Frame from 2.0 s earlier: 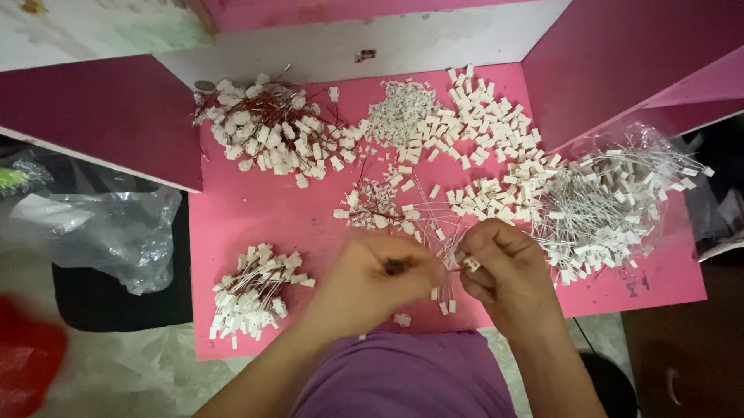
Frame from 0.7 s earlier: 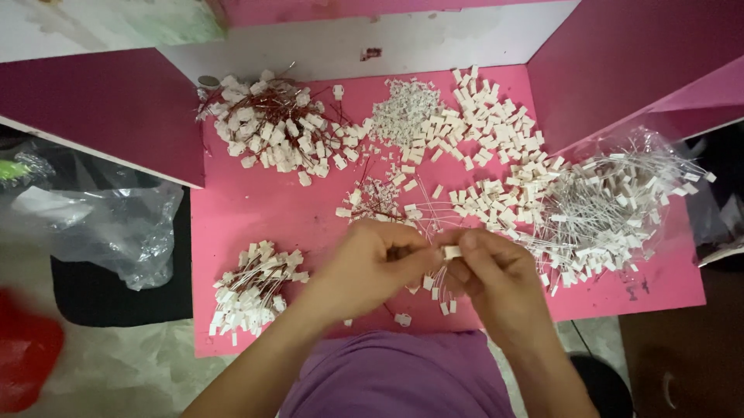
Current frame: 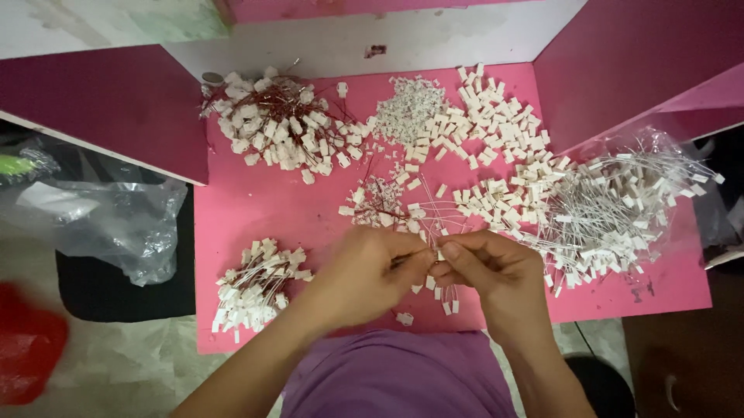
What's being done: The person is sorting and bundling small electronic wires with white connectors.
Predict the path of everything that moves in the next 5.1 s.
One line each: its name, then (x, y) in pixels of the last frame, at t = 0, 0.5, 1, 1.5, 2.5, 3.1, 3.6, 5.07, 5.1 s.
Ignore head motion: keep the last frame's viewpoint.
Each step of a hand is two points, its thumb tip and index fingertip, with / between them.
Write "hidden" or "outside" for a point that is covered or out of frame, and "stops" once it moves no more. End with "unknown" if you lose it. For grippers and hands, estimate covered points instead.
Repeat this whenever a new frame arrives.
red and white wire assembly with white connectors: (436, 254) (431, 252) (427, 252) (425, 251) (426, 246) (382, 251) (262, 253) hidden hidden
left hand: (426, 260)/(416, 270) (421, 251)/(419, 255) (419, 250)/(416, 247) (418, 254)/(415, 249) (424, 259)/(419, 246) (363, 262)/(371, 243) (278, 244)/(269, 239) (383, 237)/(392, 236) (386, 239)/(396, 241)
right hand: (452, 248)/(445, 241) (450, 245)/(442, 239) (445, 248)/(437, 240) (444, 249)/(437, 239) (443, 244)/(436, 236) (408, 243)/(397, 244) (399, 185)/(396, 172) (397, 253)/(392, 260) (396, 257)/(393, 265)

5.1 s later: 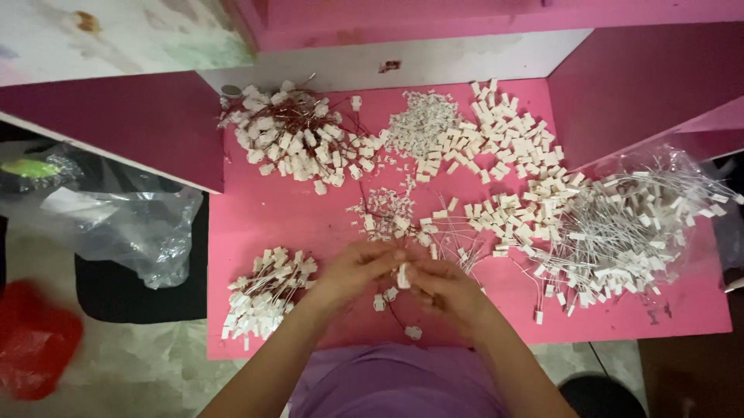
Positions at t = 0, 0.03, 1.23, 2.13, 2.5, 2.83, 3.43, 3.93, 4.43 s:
red wire with white connector: (403, 275) (402, 277) (376, 329) (397, 310) (410, 273) (401, 274) (412, 286) (418, 280) (413, 279)
white wire pair with white connector: hidden hidden (438, 273) (426, 266) (416, 266) (407, 258) (414, 286) (420, 278) (413, 279)
small white connector housing: hidden hidden hidden (470, 274) (461, 279) (430, 272) (433, 275) (431, 271) (417, 277)
left hand: (398, 254)/(406, 253) (401, 257)/(411, 258) (424, 294)/(429, 292) (413, 279)/(422, 287) (413, 281)/(411, 285) (397, 277)/(400, 276) (399, 296)/(397, 302) (407, 290)/(403, 296) (403, 284)/(404, 289)
right hand: (411, 270)/(405, 277) (410, 275)/(407, 281) (459, 254)/(439, 259) (440, 260)/(431, 253) (434, 264)/(426, 255) (442, 261)/(421, 231) (443, 280)/(421, 254) (449, 266)/(432, 259) (426, 275)/(415, 260)

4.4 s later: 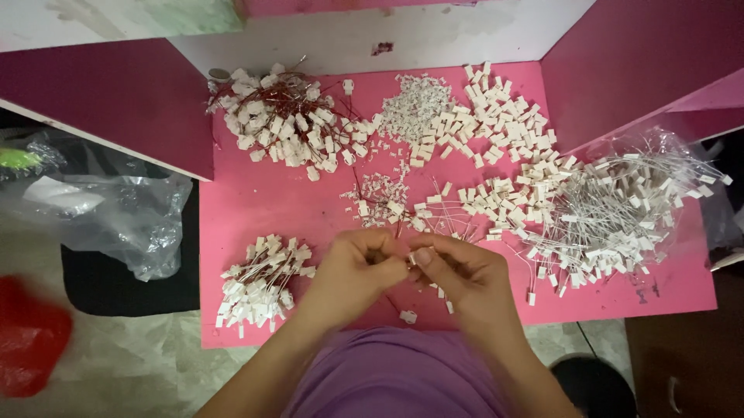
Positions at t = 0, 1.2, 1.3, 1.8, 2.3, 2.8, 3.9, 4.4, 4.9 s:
red wire with white connector: (410, 260) (396, 276) (395, 270) (410, 237) (411, 259) (410, 263) (329, 276) (347, 262) (355, 258)
white wire pair with white connector: (410, 260) (398, 269) (399, 266) hidden hidden hidden (300, 315) (323, 321) (328, 321)
small white connector housing: (414, 258) (424, 262) (422, 259) (416, 231) (417, 262) (415, 266) (343, 266) (356, 254) (365, 255)
left hand: (401, 265)/(401, 270) (342, 194)/(340, 187) (343, 195)/(334, 194) (406, 235)/(410, 223) (409, 259)/(416, 249) (396, 263)/(396, 253) (317, 273)/(323, 264) (345, 267)/(347, 248) (348, 273)/(351, 251)
right hand: (423, 255)/(412, 241) (432, 251)/(424, 256) (430, 249)/(421, 255) (421, 238)/(411, 243) (424, 254)/(417, 259) (422, 256)/(414, 259) (345, 255)/(342, 260) (367, 250)/(358, 258) (379, 245)/(377, 245)

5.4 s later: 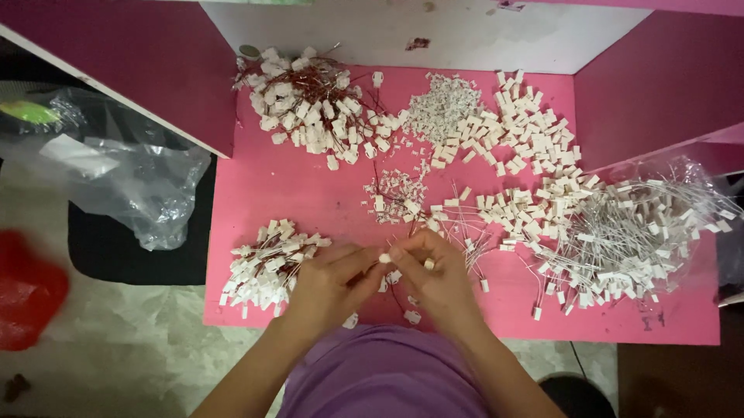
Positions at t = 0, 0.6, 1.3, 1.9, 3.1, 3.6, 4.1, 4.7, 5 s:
red wire with white connector: (379, 262) (278, 242) hidden hidden hidden hidden hidden hidden hidden
small white connector housing: (385, 258) (285, 232) hidden hidden hidden hidden hidden hidden hidden
small white connector housing: (429, 264) (437, 248) (434, 240) (437, 231) (436, 236) (434, 241) stops
red wire with white connector: hidden (378, 207) (384, 207) (422, 230) (433, 234) (433, 240) (430, 243) stops
left hand: (381, 269)/(381, 251) (282, 238)/(279, 233) (374, 203)/(371, 201) (430, 237)/(431, 223) (424, 249)/(424, 232) (421, 251)/(426, 230) (406, 262)/(407, 249) (421, 263)/(421, 242) (414, 261)/(404, 254)
right hand: (396, 253)/(396, 260) (421, 250)/(419, 235) (445, 232)/(432, 230) (456, 228)/(448, 226) (454, 231)/(447, 231) (452, 234)/(443, 234) (447, 239)/(441, 240) stops

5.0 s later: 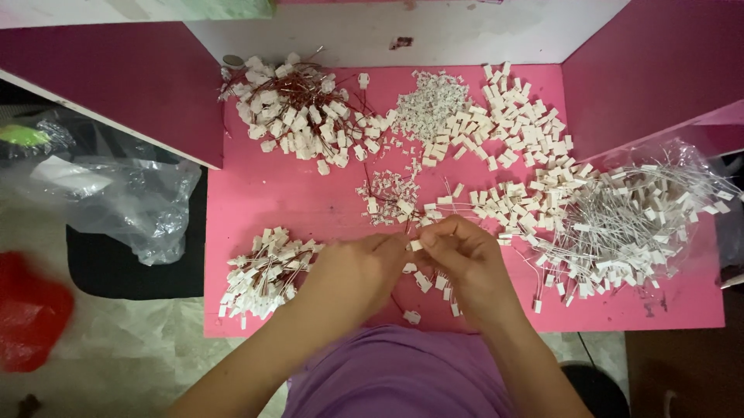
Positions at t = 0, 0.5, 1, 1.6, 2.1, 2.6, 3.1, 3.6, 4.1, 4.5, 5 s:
small white connector housing: (415, 245) (438, 239) (518, 265) (489, 301) (475, 323) (501, 273) (497, 273) (494, 275) (488, 264) (487, 265) (472, 253)
red wire with white connector: (406, 246) (427, 243) (498, 289) (494, 338) (479, 349) (483, 297) (476, 301) (466, 297) (468, 278) (466, 277) (443, 269)
white wire pair with white connector: hidden hidden (457, 270) (465, 267) (439, 260) (465, 276) (462, 252) (430, 261) (428, 264) (427, 260) (439, 257)
left hand: (399, 262)/(389, 255) (426, 246)/(432, 231) (439, 290)/(446, 281) (458, 280)/(463, 264) (434, 216)/(444, 214) (467, 262)/(465, 263) (450, 257)/(460, 254) (451, 269)/(458, 252) (457, 272)/(454, 263) (452, 265)/(446, 256) (461, 261)/(458, 251)
right hand: (430, 236)/(425, 241) (450, 235)/(444, 235) (523, 240)/(515, 262) (474, 276)/(465, 286) (451, 298)/(443, 308) (496, 237)/(485, 230) (492, 238)/(485, 243) (497, 244)/(479, 240) (507, 235)/(487, 241) (502, 238)/(485, 245) (489, 226)/(468, 236)

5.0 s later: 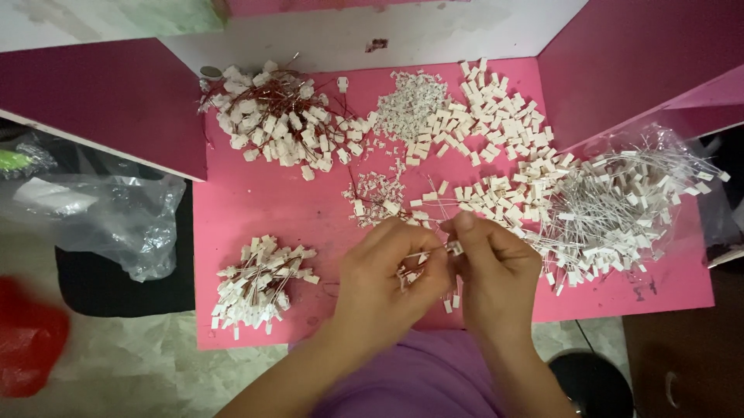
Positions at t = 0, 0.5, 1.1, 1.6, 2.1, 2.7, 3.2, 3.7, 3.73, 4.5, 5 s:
small white connector housing: (455, 247) (445, 250) hidden hidden (459, 235) (446, 245) (435, 251) (420, 269) (418, 272) (415, 233) (414, 221)
red wire with white connector: (424, 265) (419, 263) (412, 265) (437, 271) (407, 256) (409, 258) (405, 260) (405, 270) (404, 272) (393, 243) (392, 246)
white wire pair with white connector: (423, 253) (421, 246) (416, 247) (422, 237) (431, 236) (430, 244) (413, 254) (400, 247) (399, 247) (383, 238) (389, 228)
left hand: (441, 255)/(436, 246) (436, 249)/(431, 237) (434, 250)/(435, 244) (429, 254)/(432, 242) (424, 260)/(418, 258) (426, 264)/(412, 259) (423, 267)/(413, 261) (411, 277)/(411, 270) (406, 275)/(406, 272) (373, 196)/(371, 197) (404, 226)/(415, 213)
right hand: (469, 219)/(449, 230) (457, 220)/(434, 236) (457, 214)/(451, 203) (445, 233)/(434, 224) (485, 205)/(451, 224) (464, 210)/(447, 230) (450, 216)/(430, 238) (431, 260)/(423, 265) (430, 260)/(422, 264) (420, 224)/(412, 226) (421, 225)/(411, 226)

